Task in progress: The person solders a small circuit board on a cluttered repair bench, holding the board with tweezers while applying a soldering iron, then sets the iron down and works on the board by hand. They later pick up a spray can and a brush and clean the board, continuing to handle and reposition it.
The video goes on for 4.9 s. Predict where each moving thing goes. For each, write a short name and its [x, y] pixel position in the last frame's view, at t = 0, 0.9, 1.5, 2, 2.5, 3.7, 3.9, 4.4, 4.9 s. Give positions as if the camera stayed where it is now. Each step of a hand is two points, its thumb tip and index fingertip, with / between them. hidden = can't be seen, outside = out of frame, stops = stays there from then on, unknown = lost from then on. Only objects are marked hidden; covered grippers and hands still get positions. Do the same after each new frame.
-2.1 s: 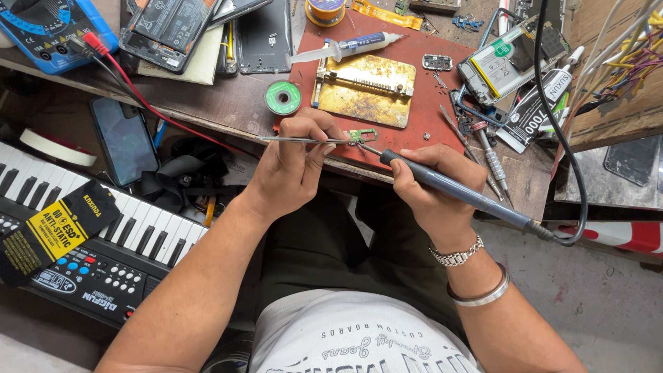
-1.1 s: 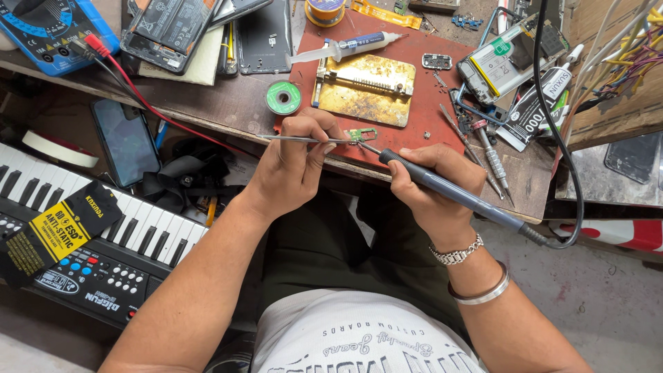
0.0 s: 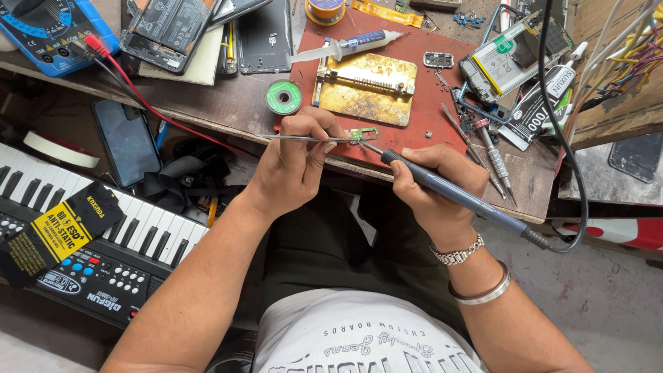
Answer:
grey soldering iron: [454, 193] [454, 187] [455, 187] [455, 189] [456, 190] [470, 174] [457, 178] [454, 182] [452, 183]
long metal tweezers: [304, 138] [305, 137] [305, 137] [306, 137] [306, 137] [287, 131] [290, 134] [287, 138] [296, 144]
left hand: [332, 140]/[320, 134] [332, 138]/[320, 131] [332, 140]/[319, 132] [332, 139]/[319, 132] [332, 138]/[319, 132] [321, 137]/[305, 128] [322, 140]/[306, 132] [322, 143]/[304, 136] [327, 143]/[312, 137]
right hand: [396, 162]/[409, 155] [397, 157]/[408, 152] [397, 157]/[408, 152] [397, 159]/[410, 156] [400, 161]/[411, 157] [408, 151]/[415, 141] [396, 149]/[400, 140] [396, 152]/[399, 145] [394, 153]/[398, 148]

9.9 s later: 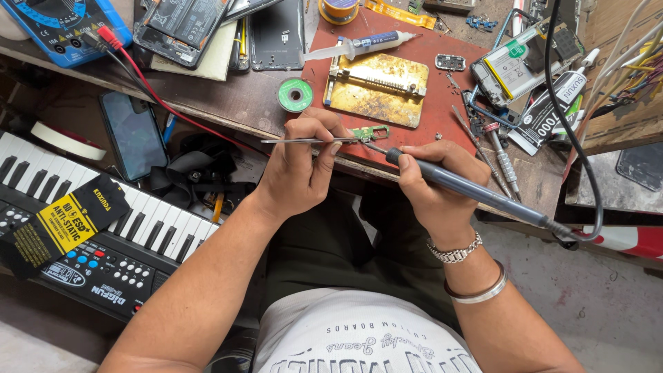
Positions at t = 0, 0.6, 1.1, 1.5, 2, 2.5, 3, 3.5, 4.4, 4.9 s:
grey soldering iron: [464, 188] [478, 181] [482, 176] [499, 91] outside outside outside stops
long metal tweezers: [307, 141] [308, 140] [300, 139] [282, 137] [288, 142] [235, 144] [232, 167] [229, 142] [222, 99] [222, 99]
left hand: [337, 141]/[322, 136] [338, 140]/[323, 136] [332, 140]/[316, 134] [316, 136]/[297, 129] [318, 140]/[298, 136] [273, 127]/[258, 118] [220, 175]/[242, 164] [226, 129]/[241, 112] [318, 119]/[292, 97] [321, 123]/[286, 97]
right hand: [407, 154]/[413, 151] [421, 146]/[427, 145] [428, 144]/[440, 138] [461, 70]/[480, 40] outside outside [451, 83]/[444, 47] [410, 254]/[397, 240] unknown

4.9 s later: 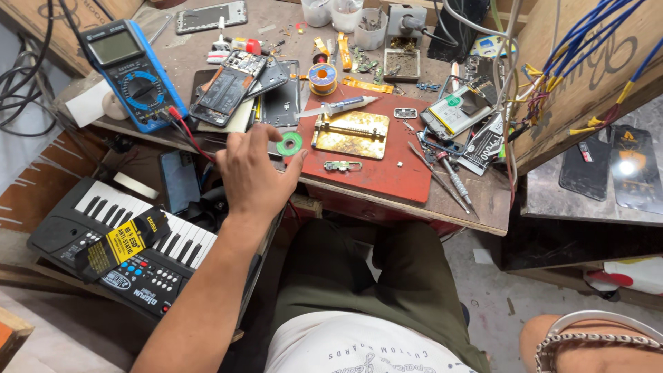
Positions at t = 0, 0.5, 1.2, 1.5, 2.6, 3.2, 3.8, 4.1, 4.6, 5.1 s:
small green circuit board: [342, 166] [342, 166] [347, 167] [347, 167] [351, 183] [351, 212] stops
small green spool: [289, 143] [352, 56] [344, 70] stops
left hand: [305, 153]/[279, 136] [370, 60]/[359, 26] [334, 166]/[330, 151] [330, 170]/[330, 161] [330, 193]/[319, 169] [323, 213]/[315, 184] [326, 216]/[317, 187] [326, 214]/[317, 187] [328, 210]/[318, 184] [332, 212]/[320, 186]

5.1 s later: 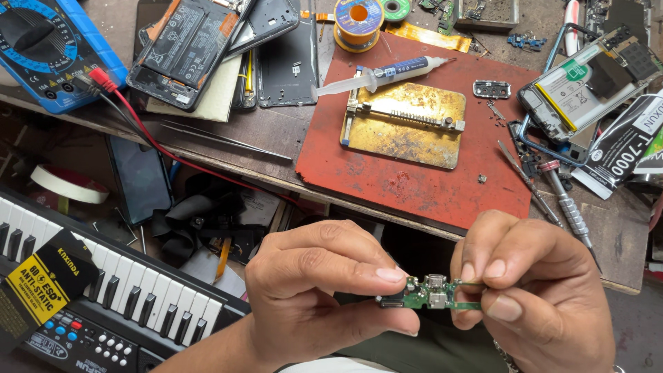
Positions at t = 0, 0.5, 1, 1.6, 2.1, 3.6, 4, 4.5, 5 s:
small green circuit board: [428, 293] [426, 294] [427, 294] [413, 210] [416, 200] stops
silver scalpel tool: [540, 199] [540, 199] [540, 199] [540, 199] [556, 203] [529, 211] [521, 212] stops
left hand: [410, 328]/[392, 280] [408, 330]/[390, 284] [411, 326]/[390, 280] [398, 209]/[399, 181] [399, 192]/[400, 180] [402, 197]/[401, 180] [403, 198]/[401, 183] stops
right hand: [496, 302]/[499, 278] [489, 302]/[494, 279] [488, 300]/[494, 280] [543, 238]/[549, 225] [556, 210]/[561, 193] [474, 217]/[456, 205] [463, 214]/[448, 200] stops

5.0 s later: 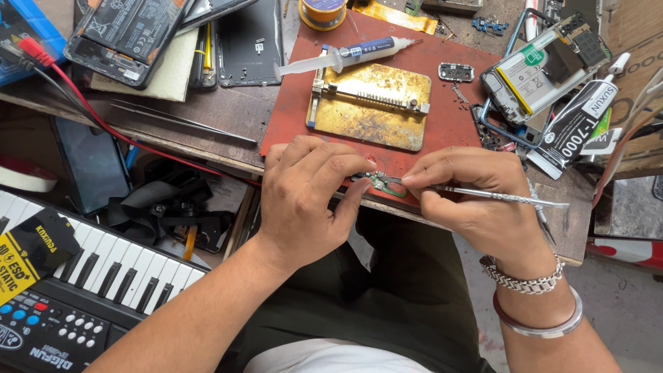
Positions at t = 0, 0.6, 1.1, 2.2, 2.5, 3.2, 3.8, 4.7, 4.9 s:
small green circuit board: [380, 182] [379, 183] [380, 183] [378, 172] [375, 171] [376, 171] [376, 170] [383, 174] [382, 177]
silver scalpel tool: [477, 193] [477, 191] [476, 193] [483, 203] [466, 209] [466, 194] [468, 189] [612, 180] [529, 123]
left hand: [368, 180]/[366, 168] [368, 180]/[366, 169] [368, 180]/[366, 169] [372, 184]/[363, 172] [383, 197]/[363, 174] [381, 193]/[364, 174] [380, 192]/[365, 175] [369, 180]/[363, 171] [371, 183]/[367, 174]
right hand: [425, 196]/[412, 184] [428, 195]/[414, 183] [426, 197]/[409, 183] [427, 190]/[426, 180] [415, 189]/[414, 178] [418, 185]/[408, 172] [424, 188]/[410, 174] [538, 162]/[507, 166] [497, 161]/[497, 179]

